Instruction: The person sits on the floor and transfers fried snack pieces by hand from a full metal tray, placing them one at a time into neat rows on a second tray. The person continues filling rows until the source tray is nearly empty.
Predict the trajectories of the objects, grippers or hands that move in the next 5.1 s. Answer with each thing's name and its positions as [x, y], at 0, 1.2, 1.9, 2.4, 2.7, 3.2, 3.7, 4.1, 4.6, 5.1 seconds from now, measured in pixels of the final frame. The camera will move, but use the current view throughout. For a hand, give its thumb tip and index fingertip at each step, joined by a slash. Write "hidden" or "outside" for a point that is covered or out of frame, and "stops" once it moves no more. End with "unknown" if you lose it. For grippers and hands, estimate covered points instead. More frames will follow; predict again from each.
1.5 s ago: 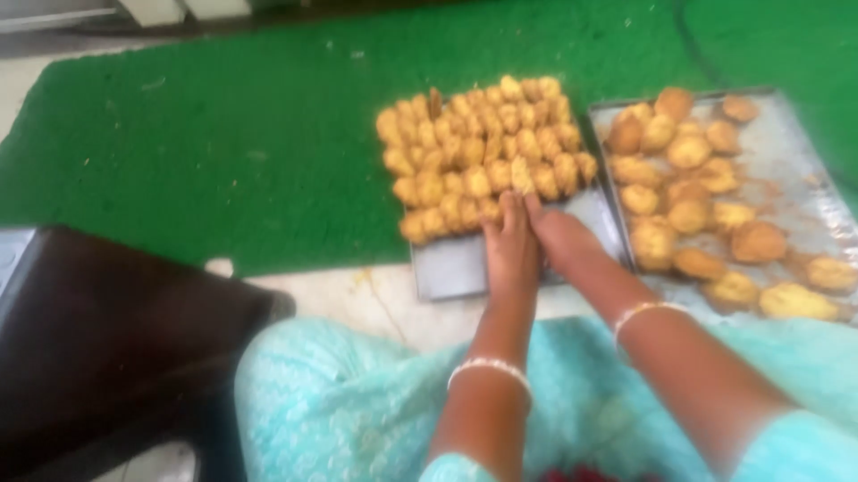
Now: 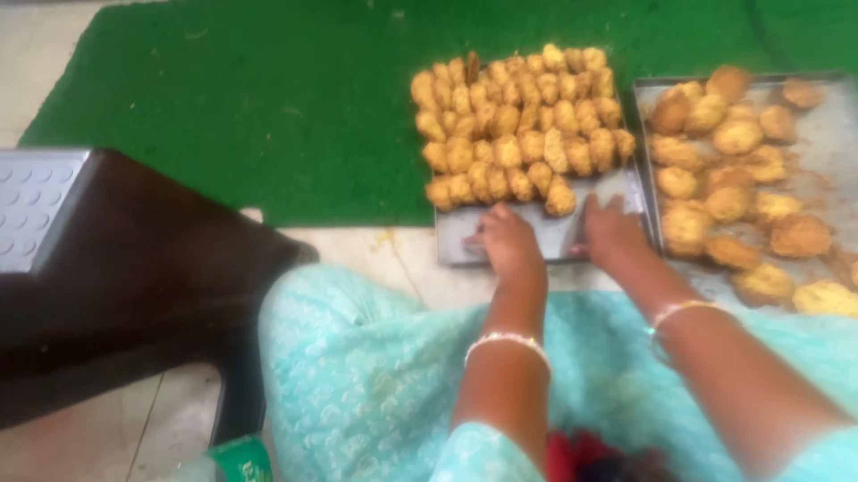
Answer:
handful of golden fried snacks: [708, 181] [708, 181] [708, 181] [708, 181] [708, 181] [708, 181] [708, 181] [708, 181] [708, 181] [773, 180]
left hand: [516, 235]/[502, 218] [509, 233]/[484, 212] [510, 245]/[484, 214] [506, 244]/[497, 209] [545, 210]/[542, 185] [530, 220]/[540, 174] [530, 213]/[537, 175] [552, 188]/[551, 172] [701, 230]/[706, 177] [765, 198]/[773, 153]
right hand: [576, 250]/[594, 191] [567, 260]/[590, 188] [553, 249]/[583, 197] [550, 206]/[565, 183] [558, 213]/[563, 191] [551, 216]/[562, 187] [553, 211]/[563, 187] [611, 177]/[622, 174] [749, 209]/[779, 155] [778, 188]/[801, 138]

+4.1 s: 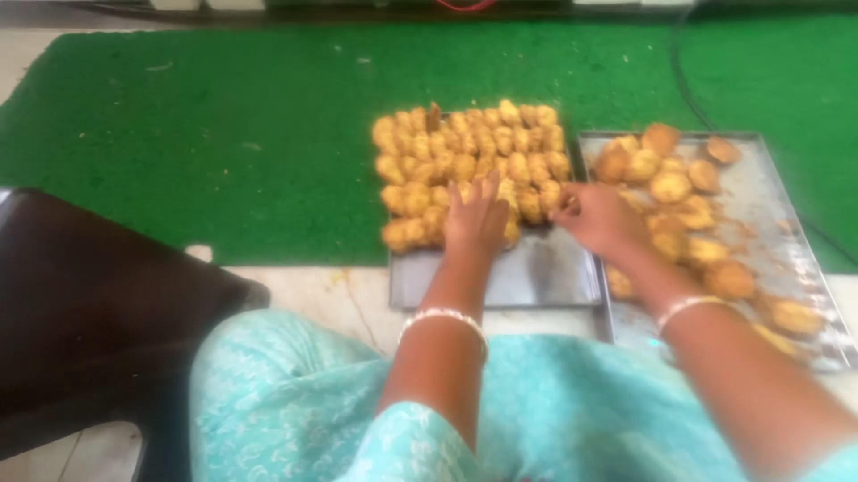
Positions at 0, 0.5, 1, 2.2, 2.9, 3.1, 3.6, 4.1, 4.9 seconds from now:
handful of golden fried snacks: [677, 218] [677, 218] [722, 214] [702, 210] [657, 169] [603, 179] [529, 214] [525, 233] [514, 230]
left hand: [499, 226]/[498, 210] [633, 264]/[634, 216] [686, 235]/[689, 194] [667, 223]/[668, 204] [663, 183]/[628, 153] [594, 176]/[604, 167] [527, 209]/[534, 205] [508, 228]/[511, 217] [500, 231]/[511, 209]
right hand: [549, 216]/[560, 213] [673, 245]/[693, 196] [696, 225]/[711, 182] [710, 227]/[700, 199] [665, 169]/[705, 144] [619, 177]/[632, 160] [539, 213]/[540, 204] [522, 261]/[538, 208] [533, 221]/[540, 225]

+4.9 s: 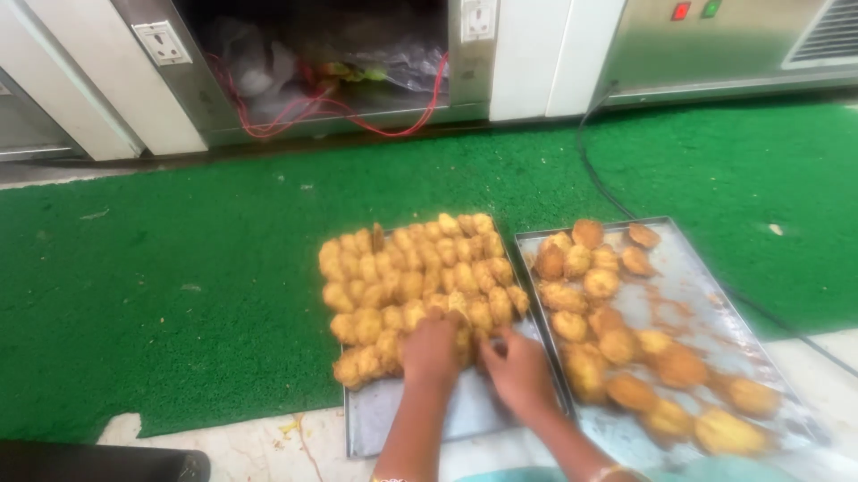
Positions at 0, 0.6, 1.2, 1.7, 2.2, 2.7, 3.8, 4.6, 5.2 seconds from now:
handful of browned fried snacks: [610, 332] [610, 332] [610, 332] [625, 336] [626, 329] [619, 335] [535, 311] [489, 340] [491, 335]
left hand: [452, 350]/[459, 325] [452, 349]/[462, 325] [497, 307]/[495, 288] [586, 342]/[579, 326] [582, 343]/[583, 317] [589, 349]/[581, 318] [526, 327]/[519, 305] [473, 355]/[482, 324] [470, 347]/[482, 322]
right hand: [481, 339]/[490, 338] [489, 345]/[493, 335] [534, 319]/[533, 313] [662, 350]/[630, 315] [654, 358]/[641, 301] [626, 328]/[629, 304] [553, 323]/[552, 285] [499, 361]/[498, 320] [505, 352]/[502, 322]

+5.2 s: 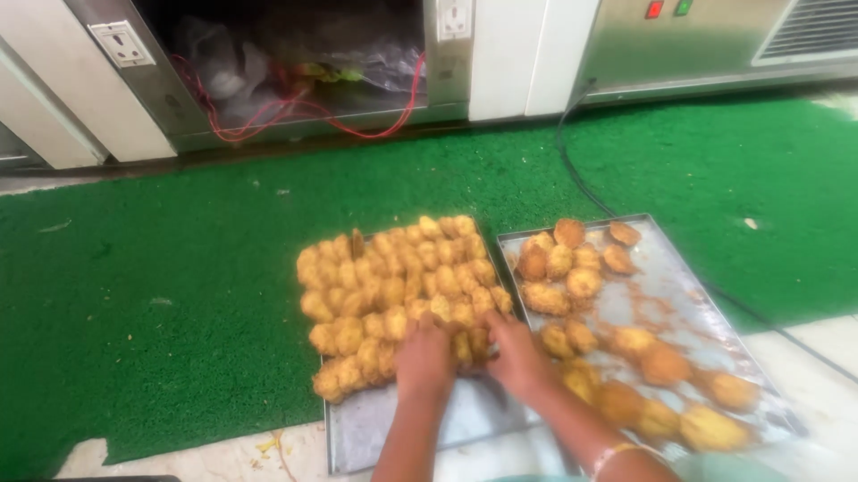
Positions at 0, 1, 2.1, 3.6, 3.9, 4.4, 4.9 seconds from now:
bunch of round fried snacks: [559, 266] [559, 266] [564, 269] [500, 308] [486, 324] [503, 309] [514, 325]
left hand: [450, 357]/[462, 330] [560, 339]/[567, 316] [565, 288]/[565, 250] [465, 303]/[456, 281] [487, 322]/[470, 298] [521, 318]/[502, 282] [515, 347]/[527, 325]
right hand: [485, 361]/[481, 330] [615, 333]/[600, 298] [591, 286]/[578, 246] [539, 311]/[536, 300] [526, 342]/[517, 318] [521, 308]/[523, 292] [522, 338]/[513, 302]

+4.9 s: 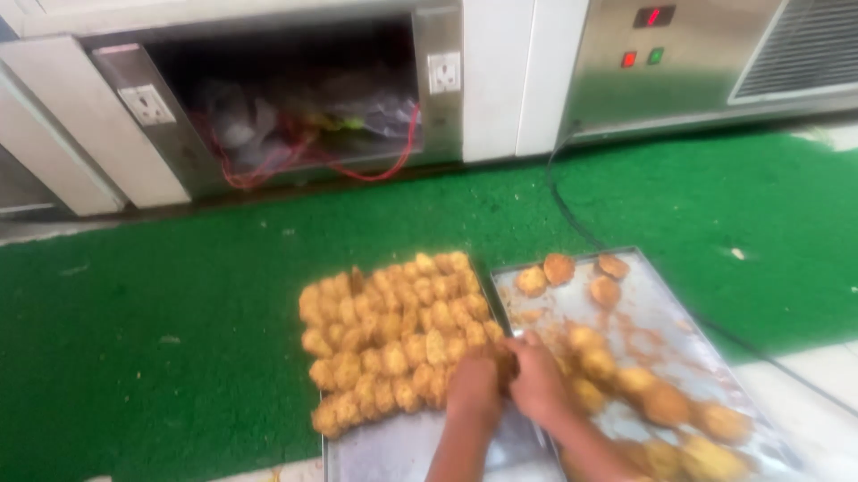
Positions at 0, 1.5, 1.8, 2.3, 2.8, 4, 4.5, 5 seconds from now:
bunch of round fried snacks: [501, 364] [486, 393] [493, 392] [494, 390] [491, 381] [490, 379] [484, 374] [492, 370]
left hand: [499, 387]/[511, 365] [446, 459]/[406, 423] [449, 461]/[409, 419] [464, 465]/[413, 417] [470, 470]/[421, 416] [460, 460]/[453, 416] [473, 415]/[477, 416] [475, 403]/[474, 398]
right hand: [507, 378]/[497, 342] [501, 469]/[486, 371] [510, 433]/[488, 368] [512, 427]/[484, 363] [494, 410]/[483, 357] [487, 403]/[495, 366] [501, 379]/[496, 354] [515, 390]/[502, 386]

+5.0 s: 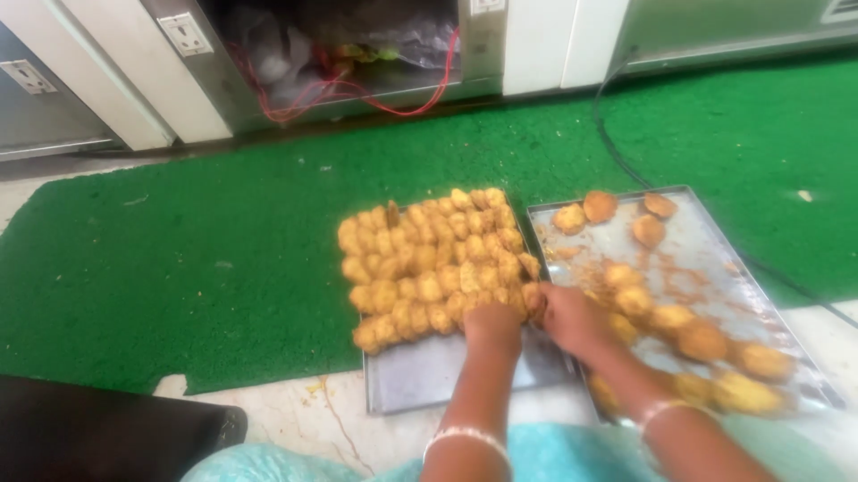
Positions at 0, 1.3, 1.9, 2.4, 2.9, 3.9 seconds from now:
metal tray with rows of fried snacks: [450, 300] [450, 300] [450, 300] [450, 300] [452, 297] [454, 274]
small handful of fried snacks: hidden [613, 303] [610, 307] [546, 294] [485, 319] [372, 309]
left hand: [508, 330]/[508, 326] [596, 308]/[591, 288] [595, 323]/[591, 287] [563, 293]/[544, 272] [506, 321]/[494, 322] [378, 316]/[369, 313]
right hand: [549, 316]/[536, 313] [620, 346]/[612, 292] [611, 359]/[611, 298] [550, 353]/[564, 307] [534, 395]/[548, 380] [487, 362]/[532, 356]

